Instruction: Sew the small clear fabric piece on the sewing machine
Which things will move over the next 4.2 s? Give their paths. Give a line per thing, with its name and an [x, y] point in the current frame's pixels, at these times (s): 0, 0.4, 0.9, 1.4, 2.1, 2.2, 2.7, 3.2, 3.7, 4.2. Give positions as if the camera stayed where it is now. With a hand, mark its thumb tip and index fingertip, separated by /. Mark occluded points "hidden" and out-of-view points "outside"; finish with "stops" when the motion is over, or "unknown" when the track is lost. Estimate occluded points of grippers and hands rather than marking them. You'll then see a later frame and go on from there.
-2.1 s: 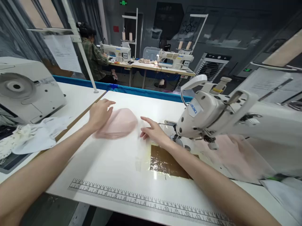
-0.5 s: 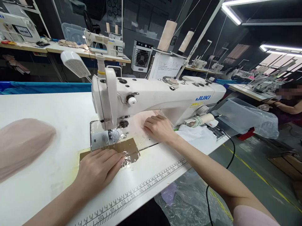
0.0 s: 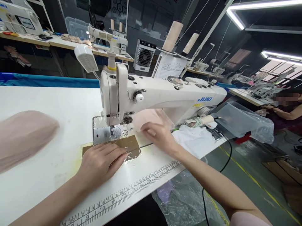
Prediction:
small sheer pale pink fabric piece: [147, 133] [139, 173] [109, 199] [117, 185] [121, 172] [122, 171] [114, 169] [113, 169] [113, 170] [112, 172]
left hand: [124, 154]/[126, 152] [133, 169]/[126, 164] [111, 157]/[106, 176] [107, 165]/[110, 169] [116, 157]/[116, 156] [118, 155]/[116, 156] [111, 148]/[113, 150] [110, 149]/[112, 151] stops
right hand: [145, 129]/[141, 131] [120, 158]/[137, 160] [122, 163]/[126, 170] [118, 151]/[118, 153] [123, 147]/[119, 150] [120, 149]/[120, 151] [116, 147]/[116, 146] [116, 148]/[116, 147] [116, 150]/[115, 150] [122, 152]/[117, 157]

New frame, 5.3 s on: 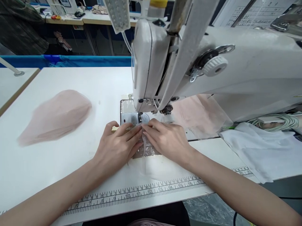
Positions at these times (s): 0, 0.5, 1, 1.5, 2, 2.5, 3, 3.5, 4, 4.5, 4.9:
small sheer pale pink fabric piece: [147, 153] [148, 149] [149, 149] [149, 149] [147, 146] [146, 140] [147, 130] [144, 140] [144, 138] [143, 129] [142, 127]
left hand: [140, 139]/[145, 132] [144, 141]/[144, 128] [144, 140]/[144, 127] [144, 138]/[143, 126] [139, 136]/[139, 127] [136, 143]/[132, 149] [139, 130]/[139, 138] [139, 147]/[134, 151] [138, 149]/[145, 142] [137, 138]/[144, 131] [135, 131]/[142, 126]
right hand: [149, 130]/[145, 127] [148, 129]/[146, 123] [148, 128]/[146, 122] [148, 128]/[145, 120] [147, 136]/[146, 135] [160, 138]/[158, 146] [157, 128]/[148, 129] [156, 143]/[152, 149] [158, 144]/[151, 148] [155, 133]/[149, 136] [151, 128]/[147, 130]

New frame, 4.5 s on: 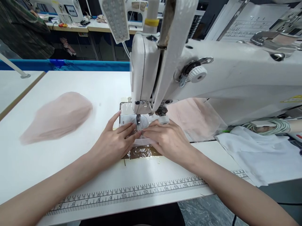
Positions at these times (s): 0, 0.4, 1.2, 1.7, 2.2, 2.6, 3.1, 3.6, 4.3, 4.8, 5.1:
small sheer pale pink fabric piece: [141, 131] [140, 128] [141, 132] [141, 131] [141, 126] [140, 126] [139, 125] [138, 125] [138, 123] [138, 138] [139, 140]
left hand: [134, 138]/[142, 132] [133, 132]/[140, 127] [135, 143]/[141, 137] [135, 143]/[142, 137] [134, 134]/[140, 128] [133, 136]/[141, 131] [132, 132]/[141, 129] [133, 130]/[139, 127] [135, 131]/[135, 121] [131, 132]/[130, 131] [136, 134]/[140, 129]
right hand: [152, 135]/[146, 137] [148, 129]/[145, 132] [149, 137]/[147, 142] [149, 136]/[144, 140] [147, 130]/[144, 132] [147, 132]/[142, 131] [146, 131]/[141, 129] [146, 129]/[141, 127] [147, 127]/[141, 125] [153, 132]/[144, 137] [150, 133]/[140, 135]

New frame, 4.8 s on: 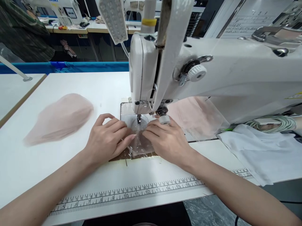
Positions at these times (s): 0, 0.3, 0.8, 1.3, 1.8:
left hand: [132, 132]/[131, 132] [137, 134]/[141, 129] [139, 139]/[141, 127] stops
right hand: [153, 132]/[145, 137] [151, 133]/[141, 135] [146, 132]/[144, 125] stops

